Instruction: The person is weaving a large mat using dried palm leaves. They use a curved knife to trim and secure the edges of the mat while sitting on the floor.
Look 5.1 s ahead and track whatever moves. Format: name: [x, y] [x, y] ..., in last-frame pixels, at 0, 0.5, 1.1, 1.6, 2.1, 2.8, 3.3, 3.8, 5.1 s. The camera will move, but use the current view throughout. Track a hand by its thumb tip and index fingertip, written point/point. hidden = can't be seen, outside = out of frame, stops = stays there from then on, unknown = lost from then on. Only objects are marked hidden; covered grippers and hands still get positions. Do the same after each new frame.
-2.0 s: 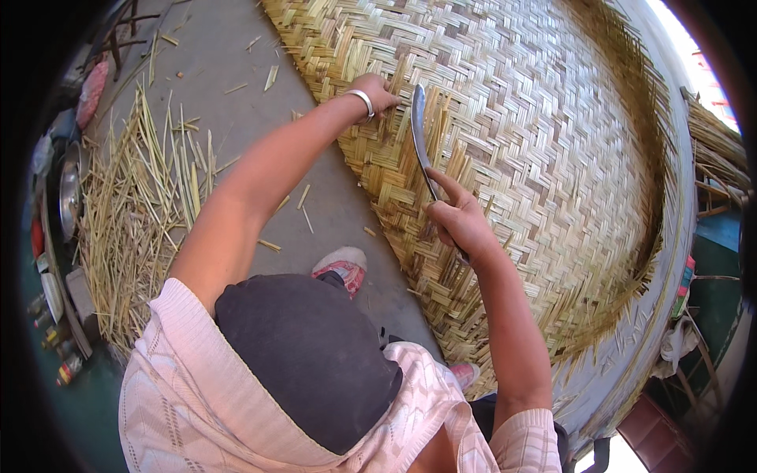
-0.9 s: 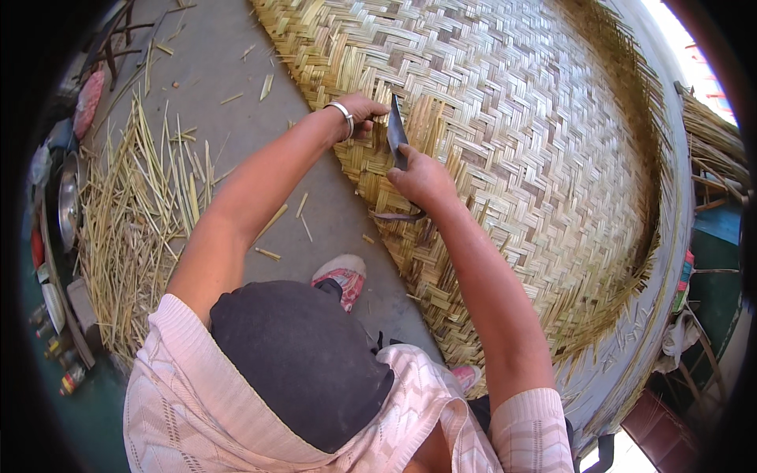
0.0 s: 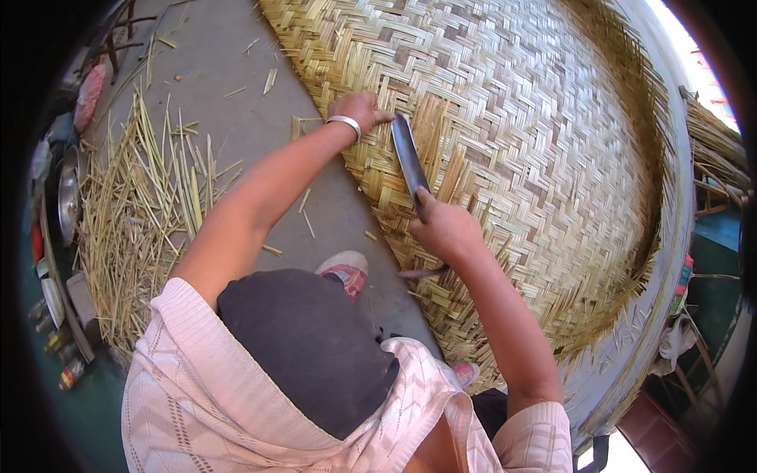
curved metal knife: [414, 175] [468, 191] [461, 183] [420, 171] [410, 159] [413, 171] [419, 223] [428, 199] [427, 175]
left hand: [394, 118]/[367, 113] [404, 126]/[399, 121] [420, 120]/[416, 121] [398, 119]/[394, 126] [404, 113]/[394, 121] [403, 123]/[381, 116] [428, 119]/[420, 118] [411, 126]/[404, 129] [410, 124]/[402, 127]
right hand: [419, 226]/[424, 195] [470, 247]/[476, 207] [460, 242]/[466, 203] [427, 195]/[422, 175] [407, 196]/[415, 169] [414, 217]/[419, 191] [452, 297]/[440, 247] [442, 258]/[436, 218] [436, 207]/[431, 186]

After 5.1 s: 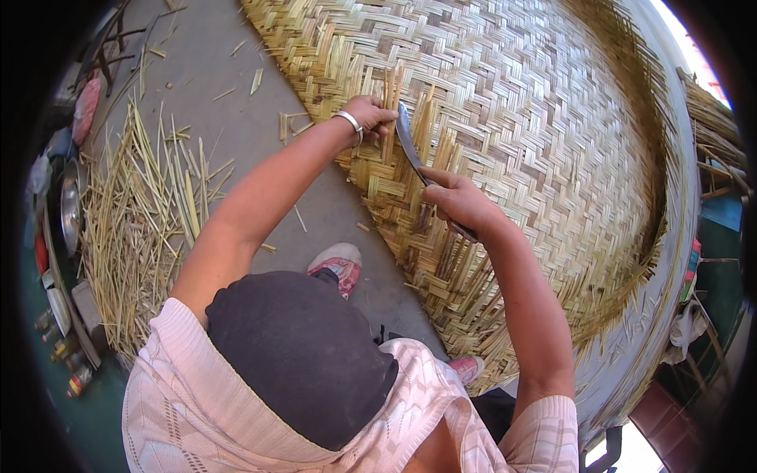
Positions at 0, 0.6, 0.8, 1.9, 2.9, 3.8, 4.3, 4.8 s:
curved metal knife: [415, 162] [401, 153] [401, 152] [408, 159] [423, 248] [440, 177] [439, 154] [435, 148]
left hand: [398, 113]/[390, 117] [399, 102]/[389, 109] [397, 107]/[385, 112] [401, 126]/[375, 123] [422, 139]/[419, 138] [394, 90]/[410, 91] [401, 101]/[397, 98] [381, 237]/[381, 240]
right hand: [425, 193]/[421, 173] [396, 189]/[407, 162] [393, 191]/[406, 161] [402, 203]/[413, 172] [456, 304]/[453, 256] [469, 220]/[466, 184] [456, 186]/[458, 162] [452, 179]/[452, 156]

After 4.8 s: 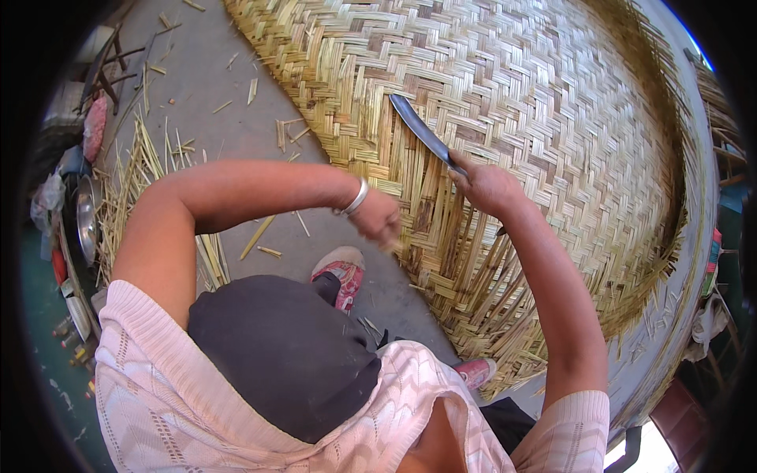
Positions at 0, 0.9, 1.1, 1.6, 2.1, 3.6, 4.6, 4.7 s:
curved metal knife: [435, 144] [406, 197] [418, 189] [414, 167] [410, 159] [422, 203] [418, 174] [419, 175]
left hand: [383, 238]/[384, 241] [409, 135]/[399, 138] [403, 133]/[398, 143] [403, 124]/[399, 133] [402, 128]/[395, 134] [415, 141]/[405, 149] stops
right hand: [454, 175]/[455, 151] [431, 246]/[427, 213] [429, 221]/[431, 200] [420, 205]/[429, 184] [407, 193]/[417, 168] [434, 241]/[432, 214] [418, 212]/[427, 187] [419, 212]/[427, 187]

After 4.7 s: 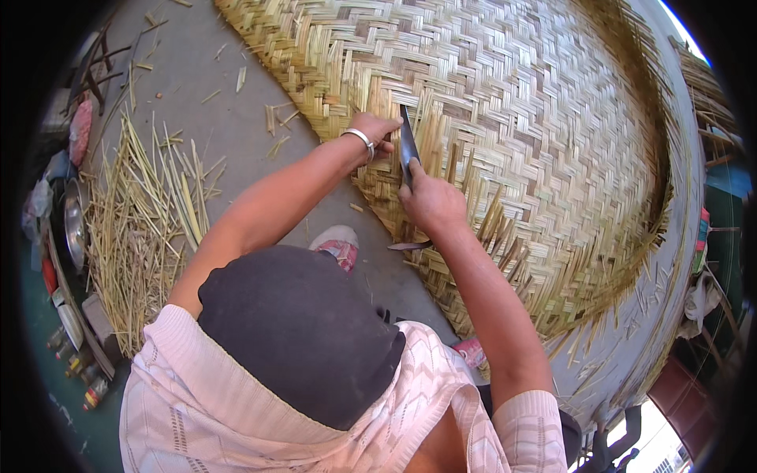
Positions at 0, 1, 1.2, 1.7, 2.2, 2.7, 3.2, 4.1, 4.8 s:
curved metal knife: [408, 153] [463, 193] [436, 215] [446, 164] [447, 161] [474, 167] [431, 201] [423, 170] [420, 165]
left hand: [407, 121]/[393, 131] [409, 130]/[397, 122] [427, 114]/[417, 118] [422, 100]/[415, 95] [415, 153]/[407, 149] [408, 134]/[401, 132] [409, 151]/[401, 158] [413, 135]/[405, 144] [412, 138]/[406, 145]
right hand: [410, 189]/[417, 164] [479, 250]/[475, 209] [481, 263]/[463, 223] [466, 200]/[467, 173] [462, 189]/[462, 168] [485, 211]/[483, 178] [450, 241]/[443, 212] [424, 205]/[434, 183] [418, 202]/[428, 174]

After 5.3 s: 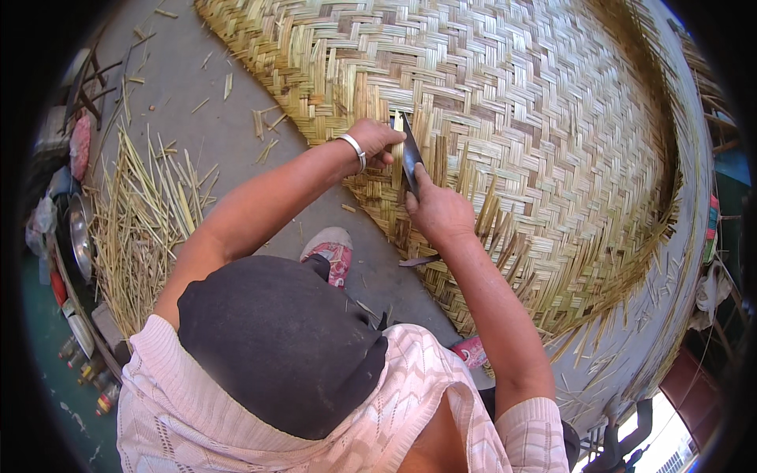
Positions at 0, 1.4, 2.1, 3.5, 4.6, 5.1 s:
curved metal knife: [412, 158] [419, 217] [424, 183] [452, 244] [432, 198] [430, 185]
left hand: [407, 133]/[397, 144] [424, 143]/[417, 145] [413, 133]/[403, 146] [421, 149]/[411, 136] [417, 149]/[412, 163] [424, 161]/[410, 173]
right hand: [413, 199]/[422, 168] [450, 265]/[436, 233] [427, 218]/[434, 194] [469, 302]/[463, 263] [433, 235]/[440, 210] [428, 222]/[435, 194]

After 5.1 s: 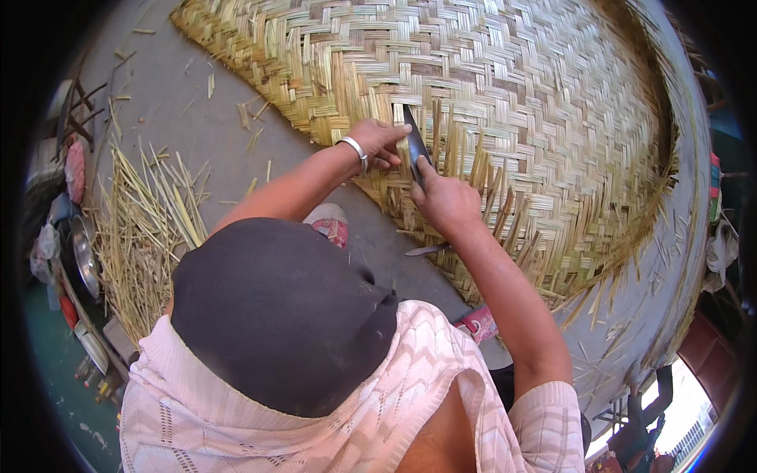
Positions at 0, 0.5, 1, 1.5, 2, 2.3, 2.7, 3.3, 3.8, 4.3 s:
curved metal knife: [418, 151] [463, 215] [446, 210] [438, 191] [431, 174] [430, 171] [449, 192] [490, 207] [463, 218] [471, 194]
left hand: [410, 129]/[397, 143] [405, 141]/[384, 141] [424, 131]/[420, 133] [413, 148]/[406, 155] [416, 140]/[408, 147] [421, 139]/[411, 150] [416, 156]/[394, 151] [441, 166]/[443, 156] [432, 149]/[422, 156] [436, 119]/[426, 111]
right hand: [420, 188]/[425, 161] [487, 269]/[484, 230] [470, 268]/[461, 229] [453, 234]/[455, 212] [437, 213]/[440, 186] [436, 209]/[438, 180] [463, 239]/[463, 210] [499, 269]/[501, 229] [488, 275]/[481, 234] [509, 242]/[498, 204]

